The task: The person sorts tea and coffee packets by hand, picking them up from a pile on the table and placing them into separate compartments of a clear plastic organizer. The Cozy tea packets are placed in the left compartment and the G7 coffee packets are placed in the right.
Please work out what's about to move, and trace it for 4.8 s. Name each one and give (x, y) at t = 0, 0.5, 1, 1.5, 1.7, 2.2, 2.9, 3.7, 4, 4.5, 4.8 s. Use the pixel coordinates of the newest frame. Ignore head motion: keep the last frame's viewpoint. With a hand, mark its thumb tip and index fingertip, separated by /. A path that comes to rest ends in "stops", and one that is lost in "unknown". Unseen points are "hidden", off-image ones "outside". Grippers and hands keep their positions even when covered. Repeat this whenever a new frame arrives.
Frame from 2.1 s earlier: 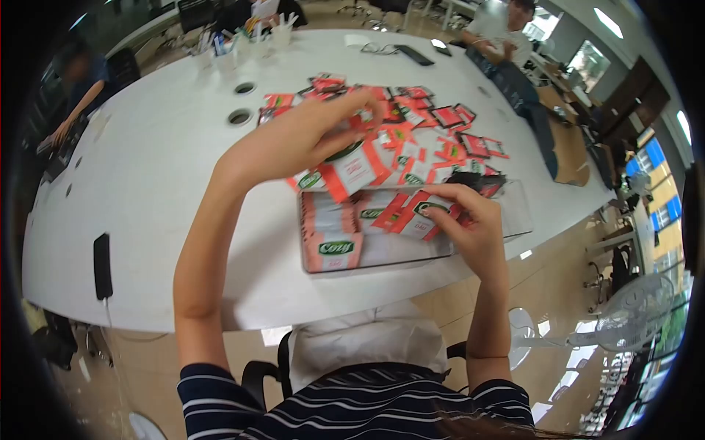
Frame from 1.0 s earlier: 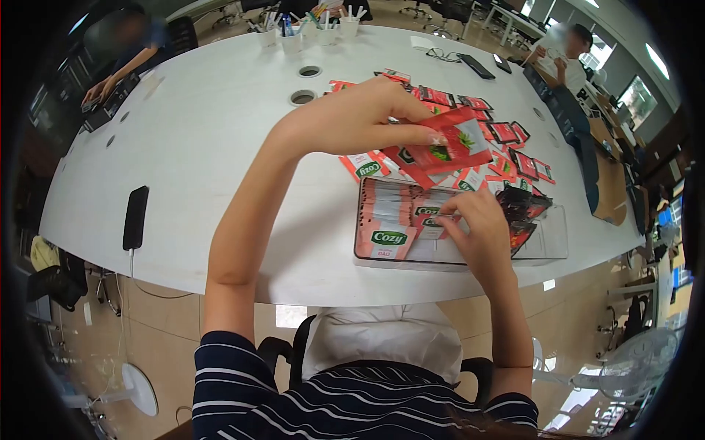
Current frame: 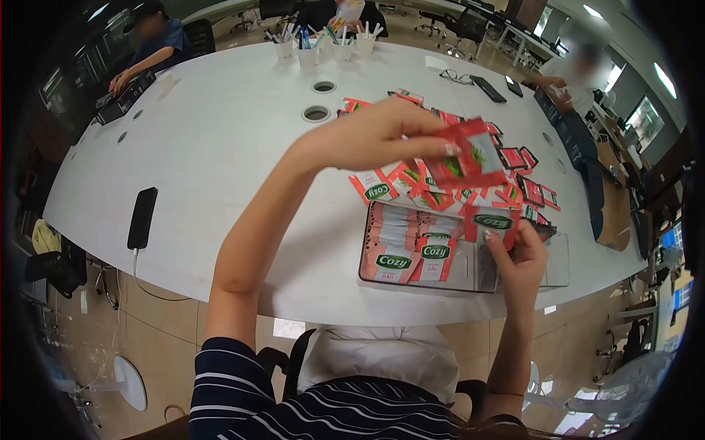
small bunch of red Cozy tea packets: (465, 156) (442, 173) (449, 217) (493, 221) (445, 266) (437, 268) (435, 253) stops
red Cozy tea packet: (490, 223) (442, 266) (435, 266) (435, 266) hidden hidden hidden hidden hidden hidden hidden
bunch of red Cozy tea packets: hidden hidden hidden hidden hidden hidden (380, 191) (381, 194) (390, 175) (435, 200) (443, 195)
left hand: (446, 151)/(449, 150) (442, 165)/(448, 161) (436, 199)/(459, 196) (451, 188)/(474, 179) (451, 189)/(473, 180) (441, 203)/(460, 185) (422, 182)/(432, 171) (372, 202)/(395, 173) (389, 186)/(396, 172) (425, 211)/(451, 189) (431, 210)/(448, 186)
right hand: (487, 240)/(498, 227) (444, 266)/(451, 249) (485, 230)/(484, 227) (511, 224)/(514, 211) (453, 258)/(456, 246) (443, 263)/(469, 251) (445, 255)/(462, 233) (556, 279)/(561, 265) (576, 286)/(589, 279) (569, 284)/(578, 276) (568, 286)/(578, 277)

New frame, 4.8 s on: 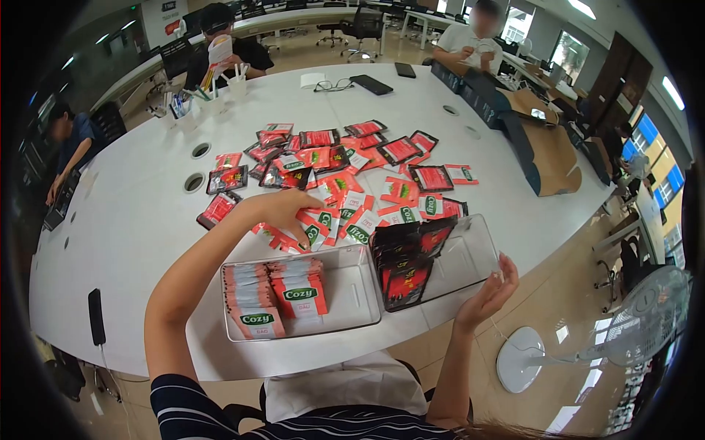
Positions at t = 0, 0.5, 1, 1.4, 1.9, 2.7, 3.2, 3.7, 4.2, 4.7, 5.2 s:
bunch of red Cozy tea packets: (314, 225) (282, 202) (277, 228) (255, 214) (224, 186) (243, 225) (200, 191) (205, 192) (223, 203) (252, 218) (271, 265)
red Cozy tea packet: hidden hidden hidden hidden hidden (260, 274) (252, 265) (270, 312) (259, 330) stops
left hand: (302, 247)/(319, 213) (284, 217)/(286, 193) (269, 240)/(272, 221) (256, 222)/(250, 201) (230, 188)/(237, 170) (252, 236)/(261, 211) (208, 191)/(217, 176) (213, 194)/(220, 179) (232, 205)/(236, 191) (254, 228)/(255, 213) (274, 278)/(280, 250)
right hand: (497, 275)/(508, 260) (495, 275)/(505, 261) (493, 274)/(503, 260) (493, 273)/(501, 260) (428, 283)/(434, 267) (313, 240)/(325, 246) (346, 263)/(343, 250) (324, 289)/(328, 278) (306, 296)/(311, 286) (308, 298)/(306, 292) (306, 263)/(317, 232)

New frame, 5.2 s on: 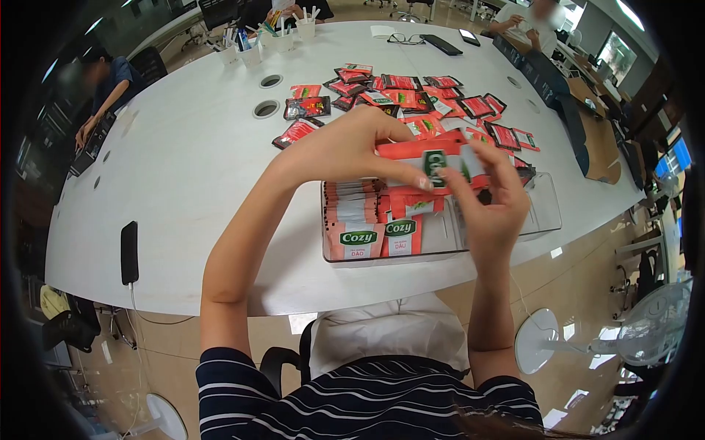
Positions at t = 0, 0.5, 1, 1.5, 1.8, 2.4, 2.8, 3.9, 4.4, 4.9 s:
bunch of red Cozy tea packets: (411, 170) (379, 100) (383, 102) (384, 105) (383, 106) (383, 97) (416, 126) (408, 236) (402, 239) (402, 239)
red Cozy tea packets: (446, 167) (410, 234) (427, 222) (407, 233) (405, 236) (406, 229) (403, 231) hidden hidden hidden
left hand: (412, 185)/(412, 161) (373, 102)/(365, 76) (379, 107)/(378, 71) (379, 108)/(381, 76) (374, 109)/(379, 79) (378, 100)/(381, 82) (389, 130)/(395, 122) (392, 209)/(421, 174) (398, 165)/(415, 145) (444, 156)/(447, 135)
right hand: (450, 171)/(469, 142) (423, 226)/(419, 207) (439, 213)/(435, 178) (426, 225)/(433, 207) (412, 236)/(419, 208) (396, 261)/(404, 258) (429, 217)/(418, 228) (423, 251)/(427, 246) (451, 250)/(452, 233) (553, 231)/(556, 215)

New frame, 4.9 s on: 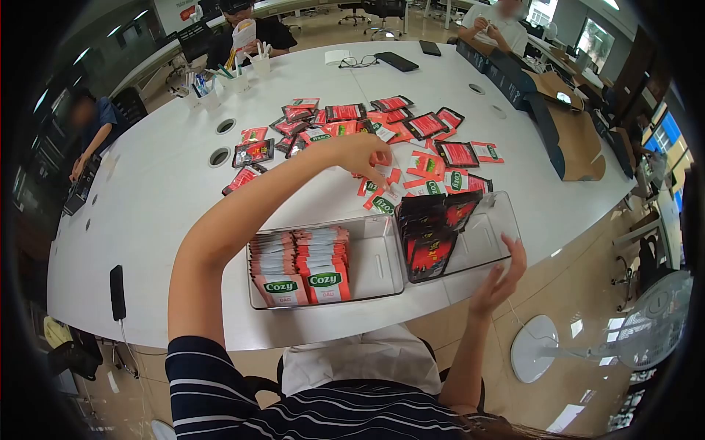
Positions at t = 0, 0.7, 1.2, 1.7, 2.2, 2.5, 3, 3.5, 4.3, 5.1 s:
bunch of red Cozy tea packets: (380, 178) (388, 133) (379, 139) (375, 138) (315, 114) (322, 225) (342, 238) (383, 222) (324, 288) (322, 289)
red Cozy tea packet: hidden hidden hidden hidden hidden hidden (333, 224) (312, 216) (281, 184) (290, 196)
left hand: (379, 189)/(386, 165) (385, 137)/(384, 126) (373, 142)/(375, 129) (369, 140)/(364, 130) (304, 117)/(304, 111) (307, 226)/(306, 198) (308, 253)/(316, 218) (290, 231)/(294, 209) (255, 193)/(250, 155) (258, 212)/(254, 149)
right hand: (502, 263)/(510, 240) (501, 266)/(496, 241) (500, 266)/(493, 245) (497, 264)/(490, 246) (506, 268)/(503, 248) (368, 266)/(394, 224) (360, 242)/(376, 224) (393, 236)/(401, 218) (327, 288)/(330, 274) (331, 281)/(325, 207)

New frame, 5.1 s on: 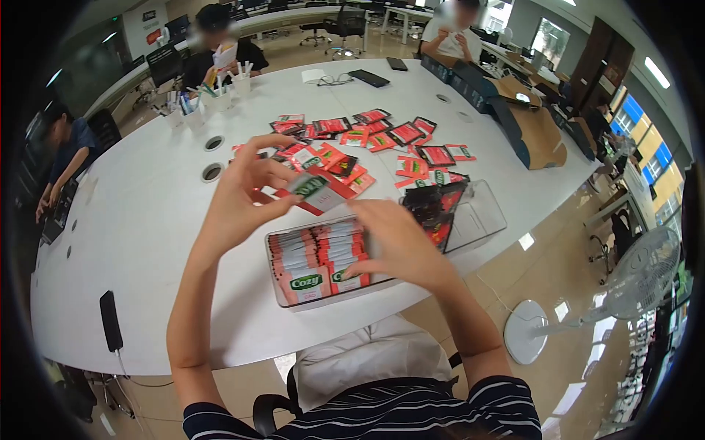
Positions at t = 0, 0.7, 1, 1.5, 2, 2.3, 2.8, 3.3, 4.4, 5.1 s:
red Cozy tea packet: (316, 190) (362, 262) (368, 270) (351, 274) (343, 276) stops
bunch of red and peach tea packets: hidden (244, 151) (244, 151) (244, 151) (244, 151) (244, 151) (249, 151) (244, 125) (325, 152) (345, 141)
left hand: (294, 203)/(290, 144) (328, 283)/(352, 214) (325, 279)/(347, 212) (328, 279)/(343, 206) (329, 272)/(346, 208) (330, 284)/(348, 209) (251, 155)/(249, 143) (247, 127)/(238, 115) (322, 164)/(328, 144) (331, 155)/(336, 143)
right hand: (356, 267)/(350, 198) (368, 259)/(369, 237) (365, 270)/(367, 251) (351, 278)/(363, 258) (339, 313)/(345, 293) (357, 298)/(361, 277) (513, 220)/(509, 204) (511, 220)/(504, 206) stops

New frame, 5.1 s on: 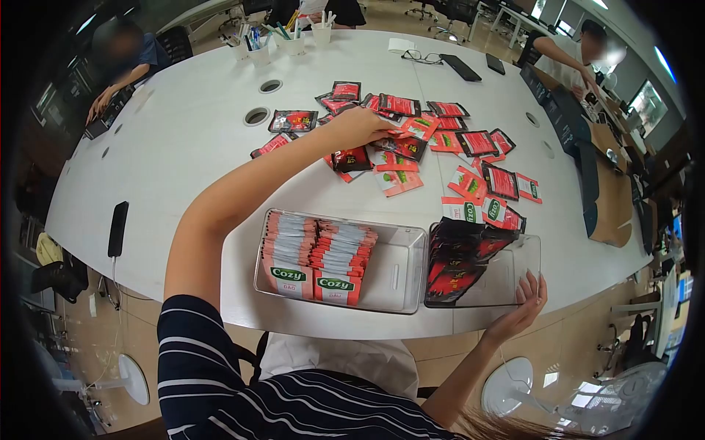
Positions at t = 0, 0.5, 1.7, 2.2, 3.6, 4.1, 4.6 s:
bunch of red and peach tea packets: (405, 129) (373, 100) (317, 189) (306, 181) (325, 204) (319, 242) (321, 242)
red Cozy tea packet: hidden hidden (463, 247) (399, 254) hidden hidden hidden
red Cozy tea packet: hidden hidden hidden hidden hidden (370, 184) (364, 201)
left hand: (384, 138)/(395, 127) (364, 99)/(359, 105) (326, 179)/(339, 168) (324, 167)/(337, 157) (342, 194)/(356, 176) (347, 220)/(365, 190) (343, 196)/(366, 171)
right hand: (540, 298)/(541, 276) (538, 297)/(541, 276) (458, 263)/(482, 249) (409, 261)/(416, 240) (388, 241)/(392, 214) (382, 198)/(397, 178) (387, 228)/(395, 204)

